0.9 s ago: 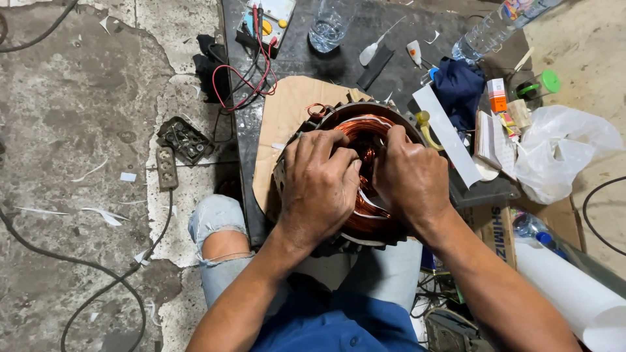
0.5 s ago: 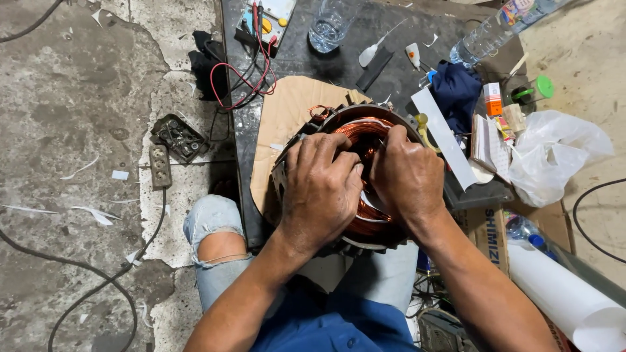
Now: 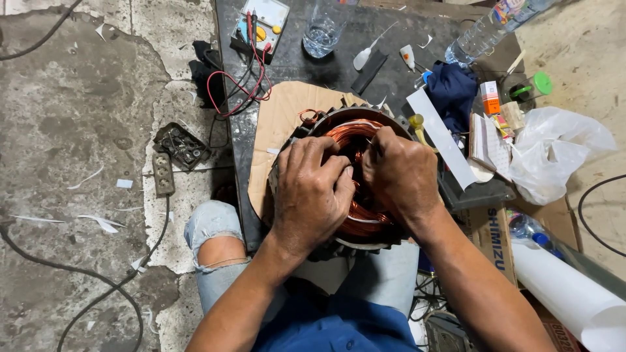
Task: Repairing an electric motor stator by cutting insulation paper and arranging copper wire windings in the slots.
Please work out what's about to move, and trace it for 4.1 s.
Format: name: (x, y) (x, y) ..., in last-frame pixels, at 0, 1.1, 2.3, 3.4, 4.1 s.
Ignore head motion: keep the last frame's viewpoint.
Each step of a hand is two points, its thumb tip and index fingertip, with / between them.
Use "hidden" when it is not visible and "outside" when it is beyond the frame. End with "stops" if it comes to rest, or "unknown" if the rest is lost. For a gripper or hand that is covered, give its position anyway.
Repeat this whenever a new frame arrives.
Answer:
motor stator with copper windings: (350, 182) (365, 184) (366, 184) (372, 183) (373, 180)
small white insulation paper piece: hidden (377, 154) hidden (364, 142) (367, 142)
left hand: (348, 169)/(345, 167) (388, 200)/(372, 178) (373, 136)/(366, 141) (356, 157)/(339, 150) (350, 153)/(348, 151)
right hand: (375, 149)/(379, 151) (389, 175)/(396, 170) (397, 166)/(395, 163) (379, 160)/(378, 158) (394, 148)/(390, 156)

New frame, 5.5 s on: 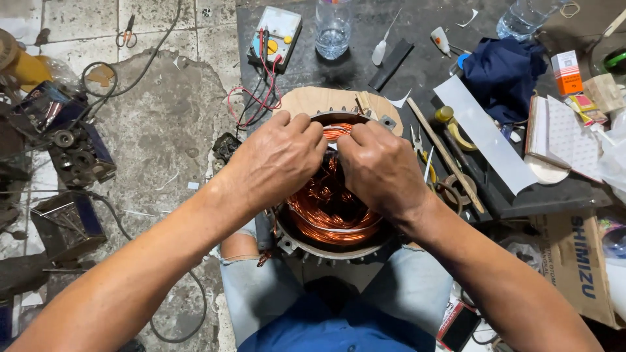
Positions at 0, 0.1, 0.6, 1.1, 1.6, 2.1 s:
small white insulation paper piece: (333, 148) (332, 149) (322, 147) (307, 146) (316, 146) (316, 149)
left hand: (310, 144)/(306, 150) (310, 143)/(305, 149) (291, 150)/(286, 155) (280, 160)/(283, 154) (293, 151)/(295, 154) (290, 155)/(291, 160)
right hand: (348, 143)/(352, 158) (347, 144)/(352, 156) (345, 155)/(350, 162) (330, 144)/(331, 152) (343, 144)/(346, 155) (341, 147)/(345, 162)

